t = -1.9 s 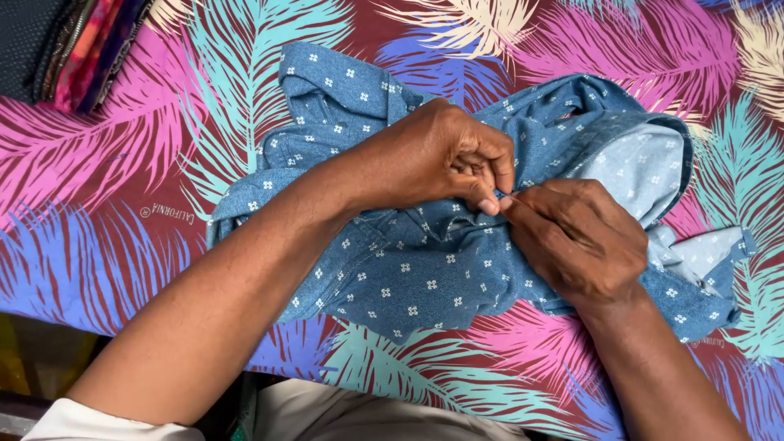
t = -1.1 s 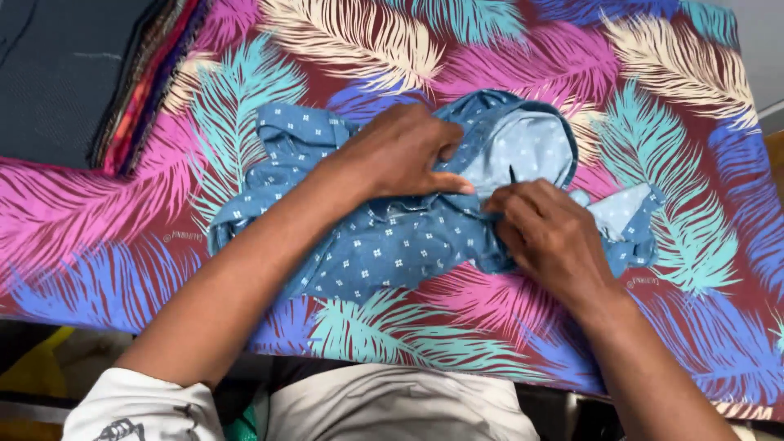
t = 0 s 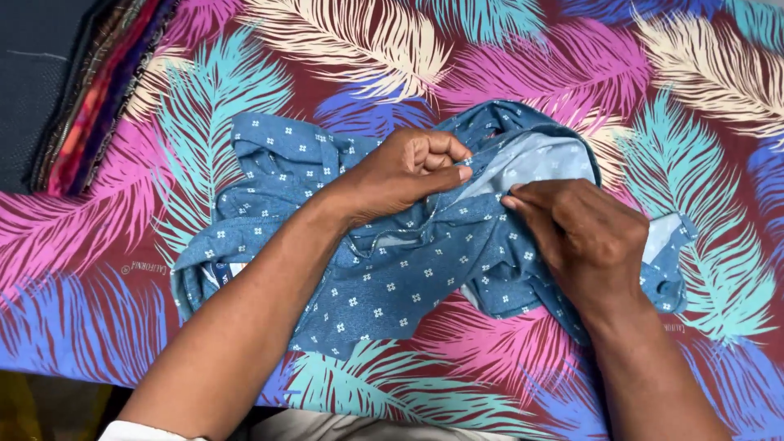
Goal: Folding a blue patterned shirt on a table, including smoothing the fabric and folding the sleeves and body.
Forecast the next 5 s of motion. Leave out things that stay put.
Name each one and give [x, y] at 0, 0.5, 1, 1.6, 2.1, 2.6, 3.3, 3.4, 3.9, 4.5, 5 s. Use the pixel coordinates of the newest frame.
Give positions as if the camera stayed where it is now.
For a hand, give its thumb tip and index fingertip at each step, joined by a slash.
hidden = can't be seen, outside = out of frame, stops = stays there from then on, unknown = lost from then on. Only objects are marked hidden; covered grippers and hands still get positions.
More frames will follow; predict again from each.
blue patterned shirt: [423, 233] [423, 231] [412, 233] [415, 234] [414, 243] [414, 240] [415, 240] [416, 239] [416, 241] [423, 249] [463, 257]
left hand: [469, 176]/[476, 168] [492, 197]/[495, 181] [487, 208]/[494, 189] [489, 196]/[493, 199] [496, 205]/[496, 195] [492, 196]/[485, 207] [492, 204]/[500, 193] [491, 202]/[502, 195] [498, 210]/[491, 209] [442, 227]/[428, 217] [534, 244]/[582, 202]
right hand: [505, 199]/[518, 201] [518, 197]/[519, 193] [497, 205]/[504, 191] [512, 194]/[512, 201] [515, 198]/[519, 200] [511, 210]/[519, 203] [516, 202]/[515, 201] [517, 205]/[519, 210] [514, 223]/[524, 211] [565, 299]/[569, 255] [735, 365]/[768, 331]

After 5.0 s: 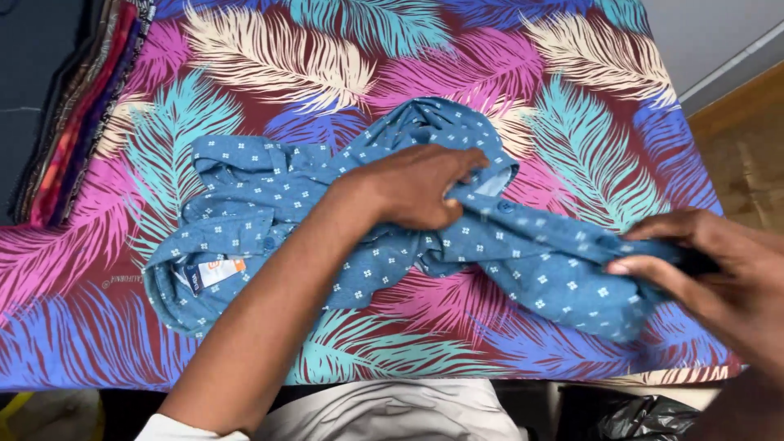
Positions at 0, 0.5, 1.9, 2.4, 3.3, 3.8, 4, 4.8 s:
blue patterned shirt: [398, 230] [398, 231] [395, 213] [403, 222] [395, 210] [389, 214] [388, 216] [379, 219]
left hand: [451, 208]/[486, 170] [462, 201]/[447, 157] [366, 163]/[420, 163] [441, 195]/[444, 186] [430, 152]/[435, 157] [424, 143]/[428, 146] [422, 143]/[428, 147] [431, 165]/[436, 155]
right hand: [615, 271]/[631, 239] [536, 214]/[536, 195] [676, 114]/[646, 80] [482, 210]/[469, 201] [441, 173]/[433, 180] [431, 170]/[438, 169] [436, 167]/[432, 164] [445, 169]/[445, 168]

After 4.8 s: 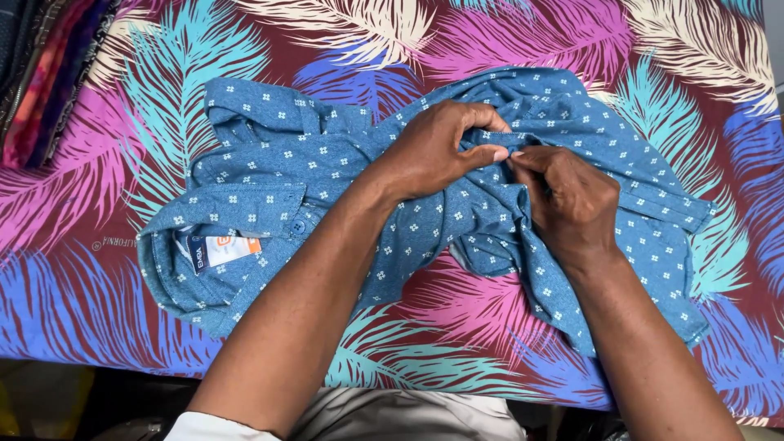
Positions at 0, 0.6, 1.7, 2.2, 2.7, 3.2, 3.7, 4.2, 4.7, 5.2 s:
blue patterned shirt: [423, 206] [424, 205] [422, 211] [442, 203] [450, 200] [433, 197] [427, 196] [425, 192] [417, 194] [423, 192]
left hand: [501, 151]/[507, 138] [503, 159]/[513, 144] [503, 166]/[506, 168] [525, 154]/[580, 154] [601, 165]/[585, 174] [589, 174]/[590, 176] [591, 172]/[595, 173] [580, 198]/[599, 185] [572, 203]/[607, 182] [579, 203]/[607, 199]
right hand: [512, 156]/[515, 157] [513, 158]/[522, 148] [554, 182]/[575, 156] [610, 224]/[616, 210] [631, 221]/[656, 203] [599, 211]/[594, 207] [597, 214]/[585, 212] [618, 195]/[619, 197] [605, 198]/[609, 195] [602, 197]/[610, 196]

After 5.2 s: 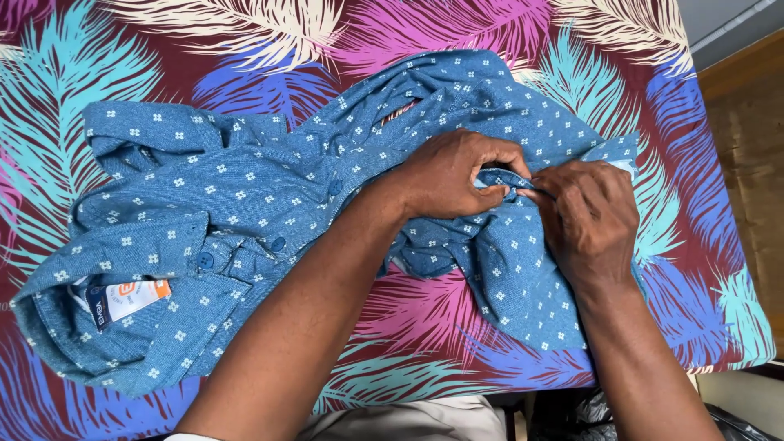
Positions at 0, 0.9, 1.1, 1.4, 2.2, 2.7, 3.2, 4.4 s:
blue patterned shirt: [349, 196] [356, 203] [365, 208] [364, 210] [372, 214] stops
left hand: [506, 187]/[532, 180] [549, 189]/[523, 177] [573, 198]/[580, 176] [576, 194]/[563, 166] [578, 151]/[597, 119] [585, 186]/[640, 126] [573, 201]/[625, 140] [571, 217]/[600, 94]
right hand: [527, 179]/[533, 178] [585, 210]/[597, 205] [565, 234]/[579, 216] [611, 224]/[633, 216] [589, 202]/[593, 204] [619, 199]/[618, 198] [610, 201]/[590, 194] [579, 213]/[593, 210]

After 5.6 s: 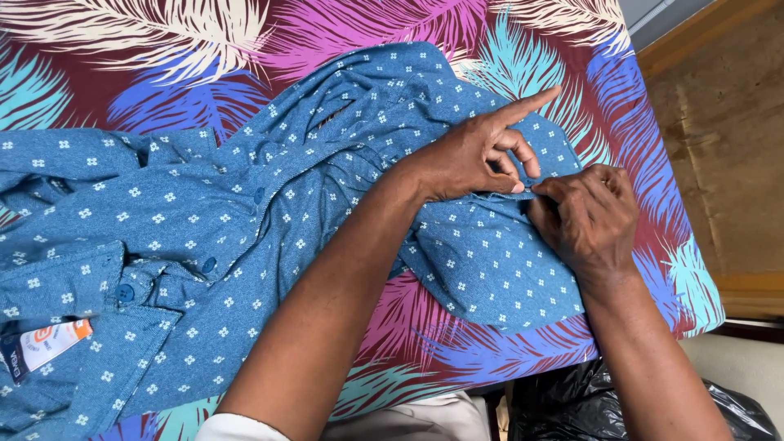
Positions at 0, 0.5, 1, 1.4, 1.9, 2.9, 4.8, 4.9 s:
blue patterned shirt: [306, 218] [303, 215] [308, 207] [312, 199] outside [260, 118] [289, 192] [292, 186]
left hand: [524, 191]/[557, 90] [516, 178]/[558, 95] [275, 147]/[189, 5] [184, 205]/[153, 156] [14, 75]/outside [138, 202]/[125, 194] outside [70, 184]/[20, 93]
right hand: [537, 184]/[544, 191] [525, 188]/[541, 186] [515, 213]/[510, 164] [465, 209]/[450, 88] [534, 27]/outside [409, 184]/[404, 147] unknown

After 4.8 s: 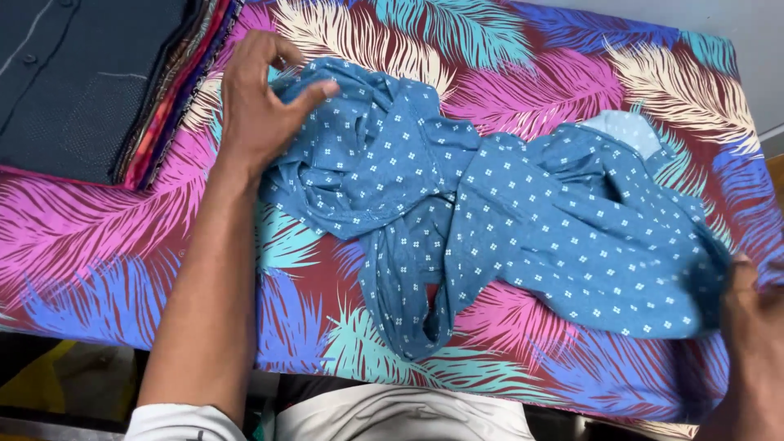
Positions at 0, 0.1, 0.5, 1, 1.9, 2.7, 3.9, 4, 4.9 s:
blue patterned shirt: [478, 202] [473, 200] [449, 200] [418, 144] [422, 138] [454, 143] [468, 152] [478, 150] [526, 214]
left hand: [331, 95]/[302, 74] [344, 166]/[330, 107] [307, 113]/[293, 125] [201, 56]/[202, 73] [297, 90]/[236, 45] [279, 101]/[238, 28] [287, 114]/[267, 66] [292, 106]/[257, 52] [409, 332]/[407, 283]

